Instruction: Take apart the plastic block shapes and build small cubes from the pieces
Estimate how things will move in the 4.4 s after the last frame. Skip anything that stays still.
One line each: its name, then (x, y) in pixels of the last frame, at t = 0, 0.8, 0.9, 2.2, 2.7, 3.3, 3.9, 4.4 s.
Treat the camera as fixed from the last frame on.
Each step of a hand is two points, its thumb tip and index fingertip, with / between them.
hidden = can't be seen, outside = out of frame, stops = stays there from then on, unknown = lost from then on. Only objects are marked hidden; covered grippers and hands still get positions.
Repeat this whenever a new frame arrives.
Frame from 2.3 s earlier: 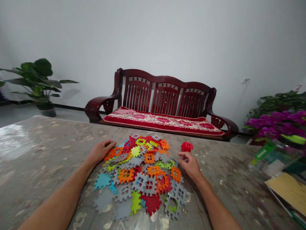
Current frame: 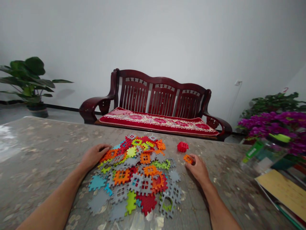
solid orange tile: (159, 152) (159, 152) (159, 152) (159, 152) (152, 152) (163, 150) (161, 152) (162, 152)
right hand: (188, 162)/(189, 156) (189, 158)/(192, 155) (190, 158)/(190, 155) (162, 153)/(160, 150) (154, 153)/(151, 151) (170, 151)/(167, 150) (160, 155)/(158, 153) (152, 174)/(148, 165)

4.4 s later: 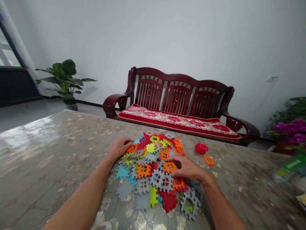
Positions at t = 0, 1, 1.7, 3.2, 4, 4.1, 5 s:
orange lattice tile: (170, 167) (209, 159) (206, 157) (207, 161) stops
orange window tile: (144, 170) (144, 170) (144, 170) (144, 170) (145, 170) (145, 170) (172, 149)
left hand: (132, 143)/(133, 143) (132, 143)/(132, 143) (132, 143)/(132, 143) (146, 161)/(150, 149) (132, 136)/(134, 138) (131, 136)/(132, 138) (133, 139)/(133, 141)
right hand: (172, 172)/(168, 162) (212, 162)/(210, 152) (204, 159)/(207, 152) (163, 164)/(160, 162) (147, 177)/(146, 161) (147, 177)/(146, 161) (173, 155)/(173, 144)

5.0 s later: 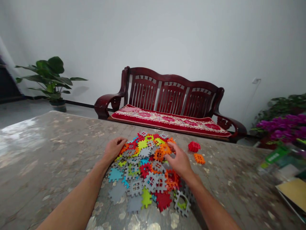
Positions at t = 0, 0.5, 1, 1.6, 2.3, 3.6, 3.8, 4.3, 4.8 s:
orange window tile: (166, 149) (199, 157) stops
orange cut-out tile: hidden hidden hidden hidden hidden (156, 170) (157, 170) (163, 154) (165, 151)
right hand: (167, 155)/(167, 144) (200, 160)/(205, 151) (196, 159)/(206, 151) (197, 158)/(203, 151) (184, 161)/(182, 157) (164, 166)/(158, 161) (160, 173)/(153, 164) (167, 153)/(164, 147) (176, 152)/(174, 148)

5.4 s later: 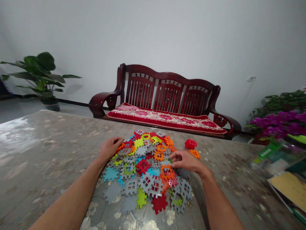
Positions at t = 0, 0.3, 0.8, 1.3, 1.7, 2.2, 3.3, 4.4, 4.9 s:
orange tile with arched opening: (167, 172) (167, 171) (168, 146) (164, 146) (162, 146) (163, 150) (196, 152) stops
right hand: (172, 166)/(170, 161) (170, 170)/(168, 165) (174, 150)/(171, 147) (173, 150)/(170, 148) (167, 149)/(164, 146) (164, 155)/(165, 151) (199, 155)/(198, 146) (169, 151)/(168, 142) (163, 152)/(162, 143)

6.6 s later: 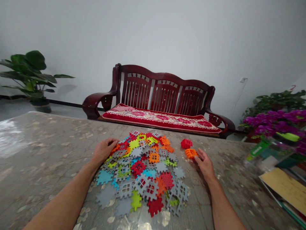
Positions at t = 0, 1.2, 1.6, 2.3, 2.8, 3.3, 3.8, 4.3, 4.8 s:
orange toothed tile: (165, 141) (165, 141) (165, 141) (165, 141) (165, 141) (164, 140) (160, 142) (159, 143) (164, 144)
right hand: (194, 155)/(196, 149) (187, 154)/(198, 146) (188, 154)/(197, 147) (189, 154)/(195, 146) (171, 150)/(169, 144) (163, 142)/(167, 141) (167, 146)/(162, 139) (165, 142)/(164, 138) (169, 143)/(169, 139)

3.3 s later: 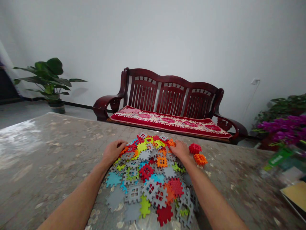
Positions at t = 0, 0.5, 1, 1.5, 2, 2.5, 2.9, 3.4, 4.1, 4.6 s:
orange toothed tile: (172, 144) (169, 145) (168, 147) (173, 149) (171, 152) (163, 153) (165, 149) stops
left hand: (126, 143)/(126, 145) (126, 143)/(127, 145) (126, 143)/(126, 145) (126, 143)/(126, 145) (128, 144)/(128, 146) (133, 150)/(133, 147) (127, 145)/(127, 144) (129, 144)/(128, 140) (126, 147)/(129, 145) (126, 146)/(128, 145)
right hand: (171, 146)/(175, 145) (175, 150)/(170, 142) (173, 146)/(172, 142) (177, 147)/(176, 142) (168, 156)/(166, 150) (168, 156)/(163, 154) (179, 153)/(179, 148) (171, 156)/(169, 151) (177, 154)/(174, 153) (176, 154)/(173, 153)

